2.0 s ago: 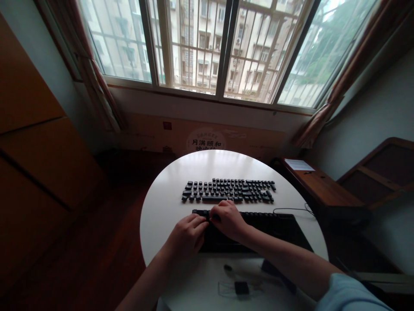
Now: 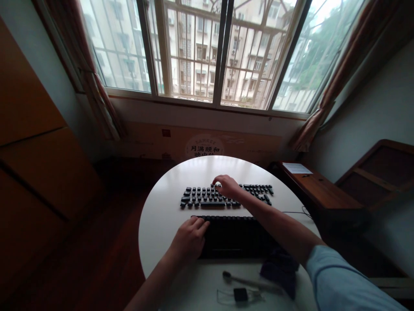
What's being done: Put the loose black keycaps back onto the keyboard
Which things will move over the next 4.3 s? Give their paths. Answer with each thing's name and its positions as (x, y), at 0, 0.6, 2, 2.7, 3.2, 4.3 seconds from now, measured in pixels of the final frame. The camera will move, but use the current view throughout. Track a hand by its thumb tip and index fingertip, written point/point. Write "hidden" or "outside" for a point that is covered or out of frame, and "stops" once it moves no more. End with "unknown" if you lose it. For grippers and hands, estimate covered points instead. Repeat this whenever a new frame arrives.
black keycap: (212, 186) (212, 187) (213, 222) hidden hidden hidden
black keycap: hidden hidden (216, 185) (216, 185) (216, 186) (217, 222)
left hand: (200, 235)/(211, 226) (205, 238)/(212, 226) (203, 238)/(211, 230) (207, 240)/(215, 224) stops
right hand: (217, 190)/(213, 187) (214, 186)/(211, 186) (216, 225)/(214, 224) (223, 195)/(220, 194) (218, 185)/(215, 185) (223, 225)/(217, 222)

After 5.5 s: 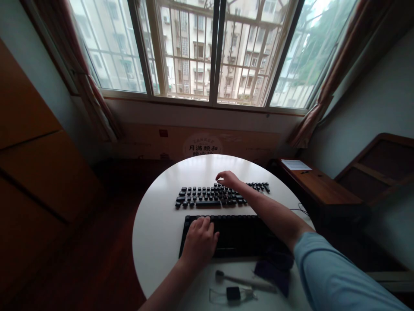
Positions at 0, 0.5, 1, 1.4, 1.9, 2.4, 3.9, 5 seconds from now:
black keycap: (215, 185) (215, 183) (221, 219) (218, 222) (219, 223) hidden hidden hidden
black keycap: hidden hidden (219, 184) (219, 184) (219, 184) (219, 184) (222, 220) hidden
left hand: (214, 232)/(214, 227) (214, 235)/(215, 229) (210, 229)/(214, 226) (208, 232)/(215, 226) (210, 233)/(217, 224) (217, 238)/(220, 224) (216, 235)/(222, 223) (219, 240)/(224, 224)
right hand: (219, 182)/(216, 181) (215, 183)/(213, 182) (221, 222)/(218, 222) (220, 225)/(217, 227) (220, 226)/(218, 225) (222, 182)/(219, 181) (226, 223)/(222, 222) (223, 182)/(220, 183)

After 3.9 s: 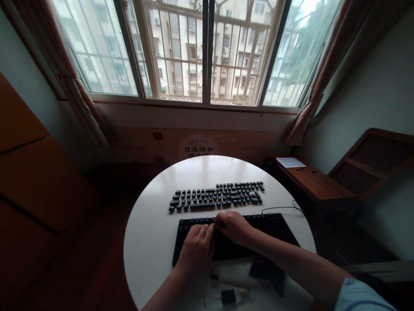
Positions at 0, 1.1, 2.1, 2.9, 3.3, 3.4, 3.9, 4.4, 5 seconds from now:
black keycap: (218, 186) (217, 185) (223, 222) (219, 219) hidden hidden hidden hidden hidden
black keycap: hidden hidden hidden hidden hidden hidden (221, 184) (221, 181) (229, 229)
left hand: (211, 239)/(216, 226) (214, 243)/(218, 227) (217, 240)/(221, 229) (212, 230)/(220, 227) (216, 231)/(223, 228) (216, 231)/(223, 227) (218, 233)/(228, 227) (211, 223)/(215, 223) (226, 234)/(227, 227)
right hand: (221, 226)/(217, 225) (218, 184)/(215, 184) (227, 226)/(224, 225) (222, 226)/(222, 225) (225, 181)/(223, 181) (224, 181)/(222, 181) (221, 185)/(221, 184) (220, 183)/(218, 180) (228, 232)/(232, 230)

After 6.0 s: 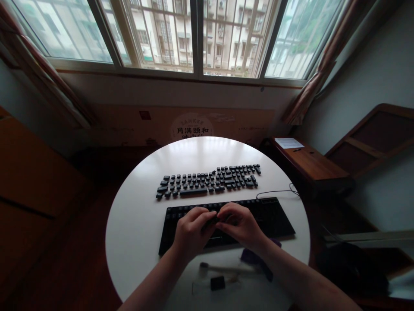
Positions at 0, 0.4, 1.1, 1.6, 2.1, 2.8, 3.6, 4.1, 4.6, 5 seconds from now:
black keycap: (217, 219) (228, 204) (221, 210) (219, 211) (218, 210) hidden hidden hidden hidden hidden
black keycap: hidden hidden hidden hidden hidden (218, 169) (224, 207) (223, 208) (223, 208) hidden
left hand: (215, 222)/(215, 215) (206, 214)/(208, 211) (202, 217)/(206, 217) (204, 218)/(209, 218) (205, 221)/(219, 213) (204, 220)/(217, 213) (203, 215)/(205, 222) (204, 216)/(207, 224) (209, 220)/(224, 211) (212, 219)/(223, 212)
right hand: (216, 227)/(219, 220) (226, 210)/(225, 202) (223, 215)/(222, 210) (222, 214)/(222, 210) (220, 212)/(220, 210) (221, 168)/(217, 168) (228, 213)/(227, 211) (227, 212)/(226, 212) (227, 212)/(225, 209) (226, 165)/(222, 165)

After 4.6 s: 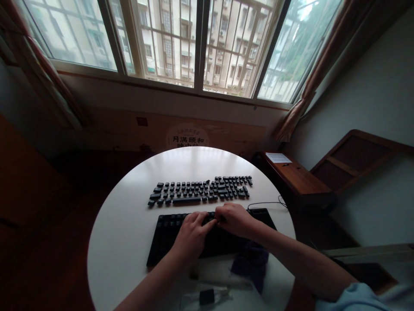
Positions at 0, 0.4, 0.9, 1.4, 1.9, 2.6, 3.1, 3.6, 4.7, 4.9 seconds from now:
black keycap: hidden (217, 178) (215, 175) (225, 215) (222, 218) (221, 218) hidden hidden hidden hidden
black keycap: hidden hidden hidden hidden hidden hidden hidden (220, 176) (227, 216) (227, 216)
left hand: (201, 230)/(217, 221) (204, 229)/(216, 222) (204, 229)/(216, 224) (203, 227)/(215, 222) (204, 227)/(214, 224) (209, 232)/(219, 221) (215, 228)/(219, 225) (217, 232)/(222, 224) stops
right hand: (220, 223)/(219, 219) (221, 176)/(217, 175) (216, 177)/(215, 175) (226, 221)/(225, 218) (224, 222)/(223, 219) (223, 222)/(223, 226) (229, 202)/(224, 202) (221, 177)/(219, 175) (228, 220)/(228, 218) (229, 221)/(227, 220)

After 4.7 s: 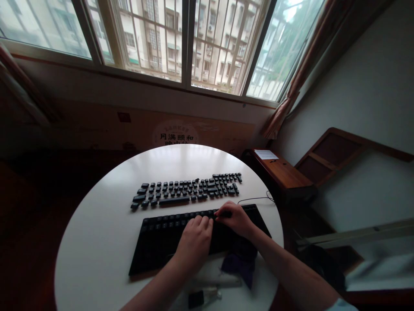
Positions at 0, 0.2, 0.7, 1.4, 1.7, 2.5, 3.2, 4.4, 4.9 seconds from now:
black keycap: hidden hidden hidden (215, 175) (215, 175) (224, 214) hidden hidden hidden
black keycap: hidden hidden hidden hidden hidden hidden hidden (233, 198) (233, 213)
left hand: (206, 232)/(212, 225) (206, 232)/(212, 223) (205, 232)/(216, 218) (209, 233)/(217, 220) (209, 233)/(216, 220) (207, 234)/(216, 221) (214, 233)/(221, 219) (221, 233)/(224, 217) (210, 227)/(215, 211)
right hand: (218, 219)/(217, 217) (219, 220)/(217, 219) (219, 197)/(216, 197) (217, 176)/(215, 175) (216, 176)/(213, 175) (228, 217)/(222, 218) (228, 197)/(224, 198) (233, 198)/(233, 197) (236, 216)/(235, 217)

